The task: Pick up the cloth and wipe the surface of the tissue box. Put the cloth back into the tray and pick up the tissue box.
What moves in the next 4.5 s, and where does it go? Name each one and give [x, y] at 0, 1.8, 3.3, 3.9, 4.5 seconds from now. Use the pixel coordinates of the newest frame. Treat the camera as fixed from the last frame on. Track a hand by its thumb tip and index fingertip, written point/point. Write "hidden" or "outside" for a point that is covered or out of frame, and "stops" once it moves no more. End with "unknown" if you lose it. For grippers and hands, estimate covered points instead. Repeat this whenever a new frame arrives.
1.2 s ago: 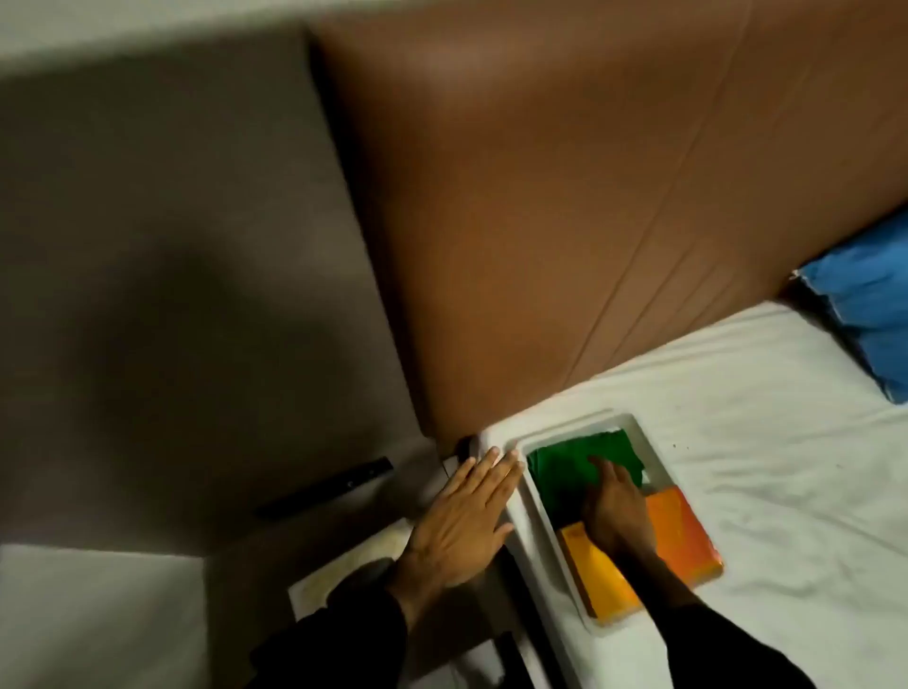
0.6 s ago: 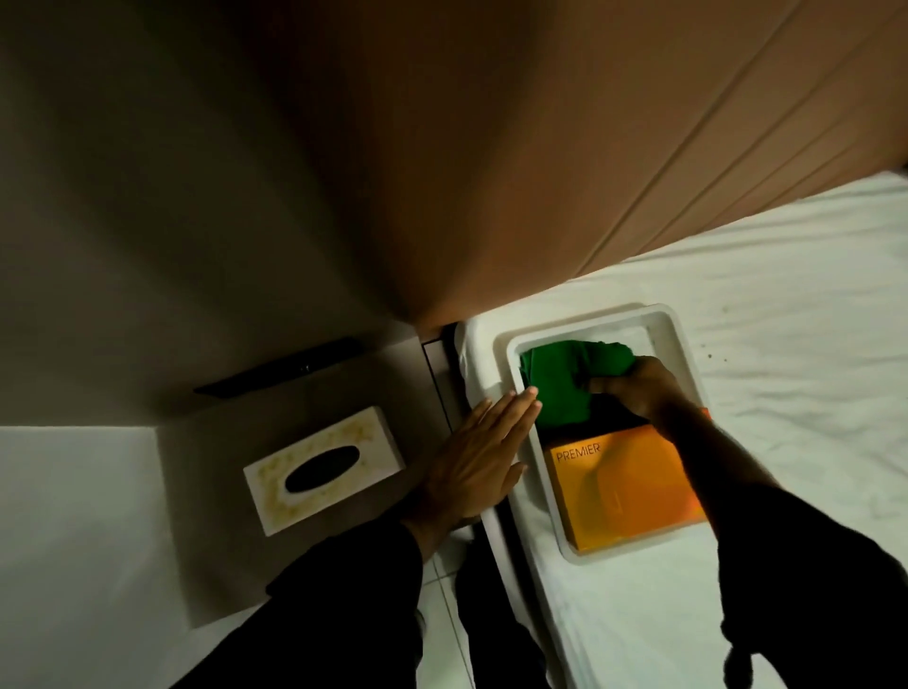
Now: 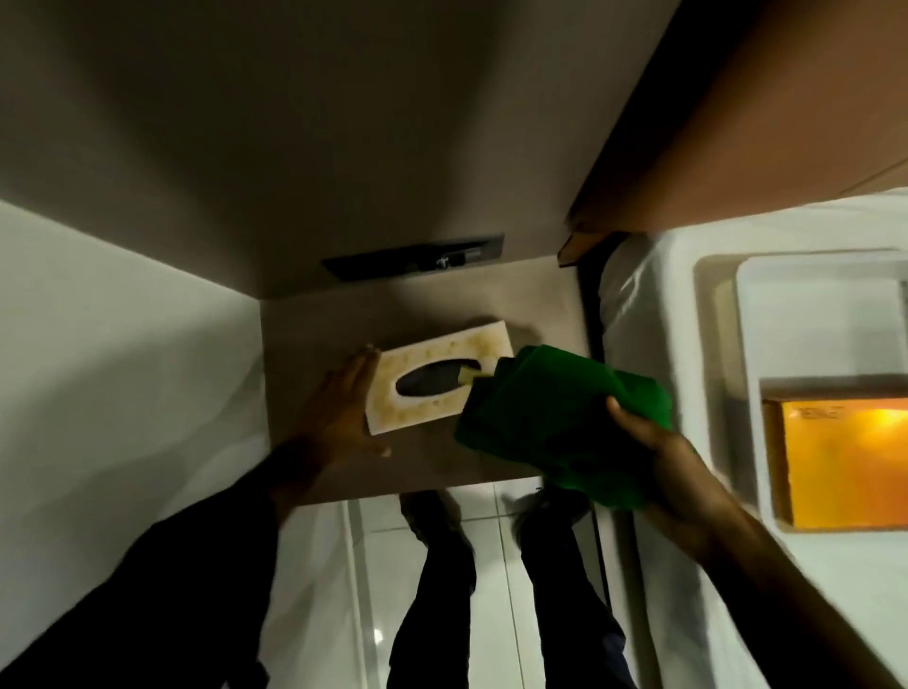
green cloth: [565, 419] [387, 370] [437, 513] [855, 395] [842, 332]
white tissue box with oval opening: [437, 376] [456, 369] [440, 377] stops
left hand: [391, 452]/[372, 349] [383, 431]/[356, 351] [364, 405]/[424, 415] [784, 375]/[792, 351] [798, 311]/[815, 281]
right hand: [605, 408]/[577, 401] [369, 424]/[364, 371] [440, 496]/[438, 466] outside outside

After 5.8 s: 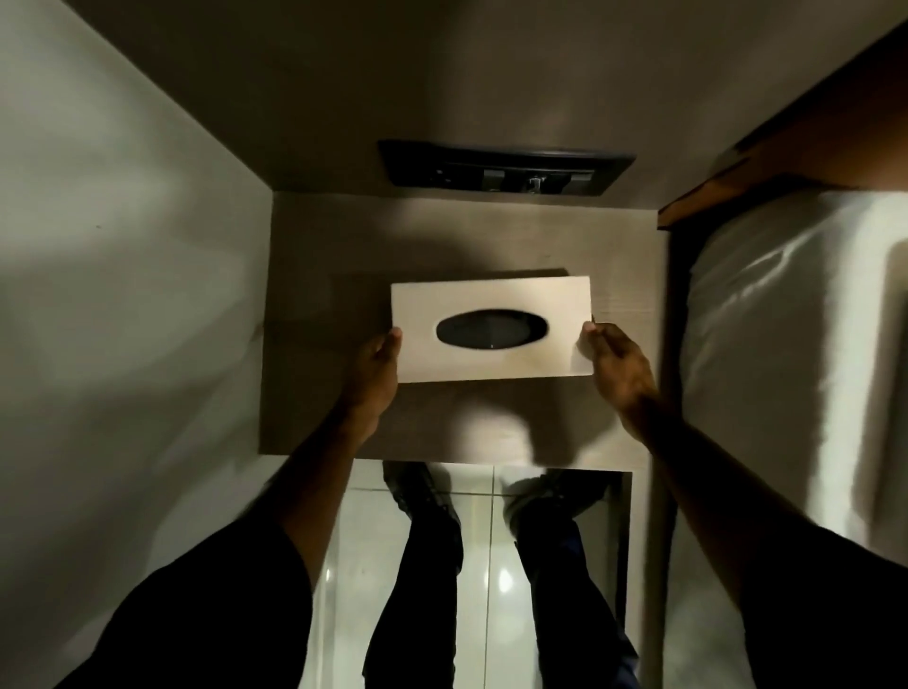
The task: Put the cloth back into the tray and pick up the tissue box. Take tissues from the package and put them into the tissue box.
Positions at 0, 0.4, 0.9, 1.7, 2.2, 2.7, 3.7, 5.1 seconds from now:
white tissue box with oval opening: [492, 328] [489, 312] [487, 311] [478, 310] [477, 310] [478, 308] [481, 407] [456, 407]
left hand: [394, 327]/[406, 338] [390, 311]/[393, 320] [386, 303]/[385, 314] [375, 295]/[375, 307] [380, 304]/[384, 317] [376, 295]/[374, 305] [359, 431]/[358, 419] [798, 474]/[803, 402]
right hand: [586, 322]/[574, 332] [585, 305]/[583, 312] [591, 313]/[586, 317] [577, 302]/[573, 318] [571, 306]/[563, 324] [574, 304]/[572, 319] [651, 415]/[597, 412] outside

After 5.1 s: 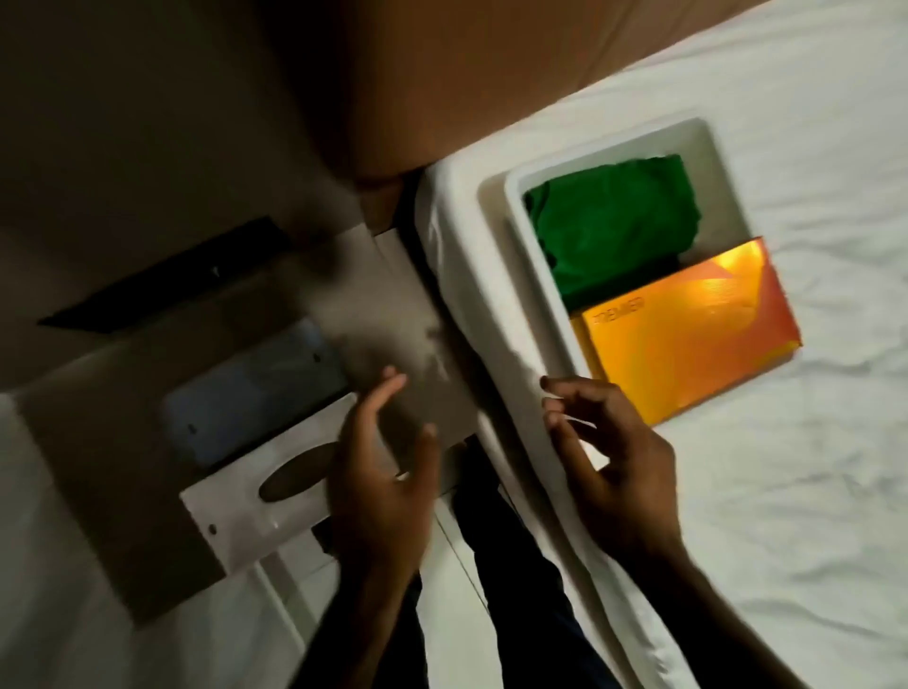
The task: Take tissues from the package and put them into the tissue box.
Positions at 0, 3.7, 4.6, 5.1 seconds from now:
orange tissue package: [688, 331] [520, 610] [718, 329] [734, 312]
left hand: [430, 427]/[400, 376] outside/[327, 544] [715, 435]/[659, 270] [618, 352]/[564, 322]

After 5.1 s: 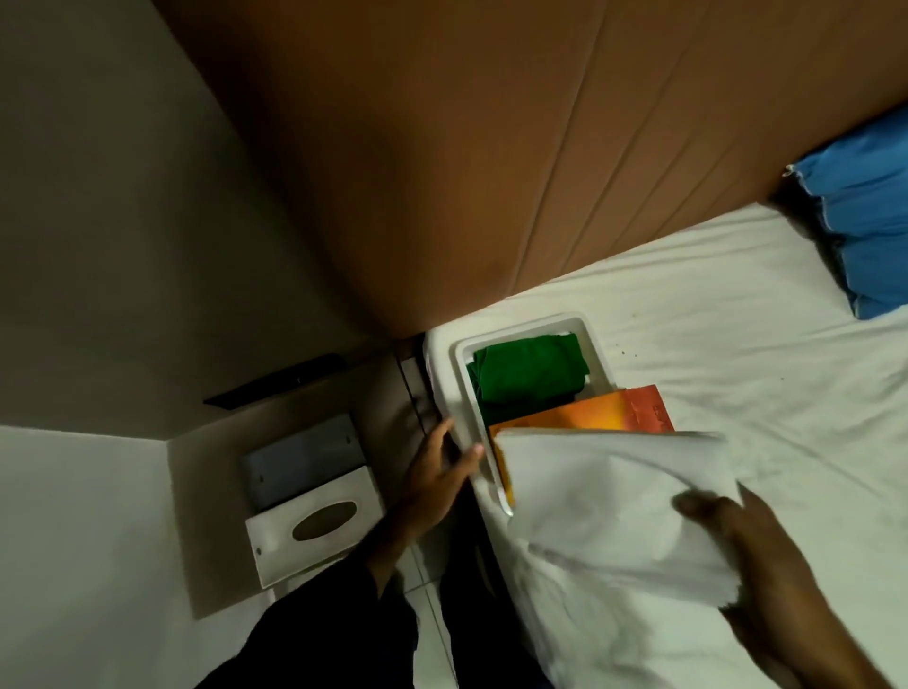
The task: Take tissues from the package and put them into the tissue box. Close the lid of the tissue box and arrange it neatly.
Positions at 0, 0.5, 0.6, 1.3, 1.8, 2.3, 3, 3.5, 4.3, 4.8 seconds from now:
white tissue box with oval opening: [318, 526] [318, 526] [318, 526] [318, 526] [318, 526] [318, 526] [318, 526] [305, 523] [283, 453] [294, 460]
stack of white tissues: [624, 509] [255, 542] [231, 535] [280, 459] [287, 457] [278, 458] [273, 460] [273, 460] [273, 460] [285, 462]
left hand: [477, 445]/[465, 428] [193, 501]/[289, 489] [186, 504]/[275, 494] [270, 469]/[275, 469] [275, 466]/[266, 469] [264, 474]/[239, 452] [236, 511]/[228, 514] [220, 575]/[241, 567] [216, 479]/[222, 474] [231, 489]/[236, 486]
right hand: [670, 506]/[659, 487] [361, 505]/[362, 485] [333, 494]/[341, 477] [324, 443]/[333, 430] [332, 439]/[349, 435] [332, 444]/[334, 415] [356, 462]/[373, 448] [379, 488]/[369, 493] [341, 436]/[340, 423] [347, 441]/[354, 429]

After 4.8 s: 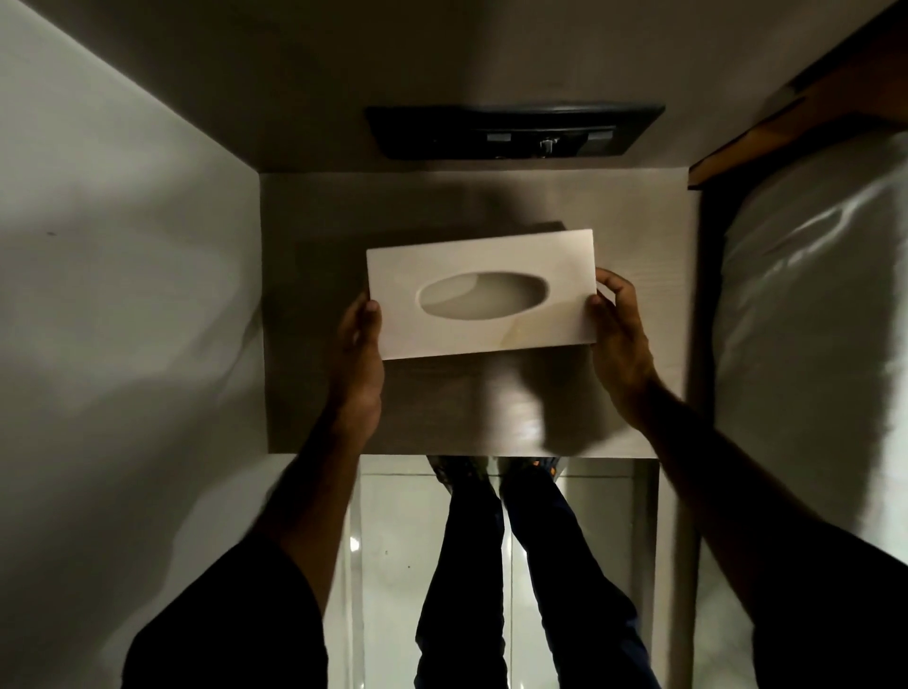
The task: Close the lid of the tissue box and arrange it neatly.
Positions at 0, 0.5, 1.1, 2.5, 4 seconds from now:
stack of white tissues: [484, 296] [483, 292] [482, 283] [486, 292] [459, 302]
right hand: [594, 300]/[591, 279] [591, 302]/[592, 283] [592, 292]/[595, 274] [596, 301]/[598, 280] [480, 294]/[486, 303]

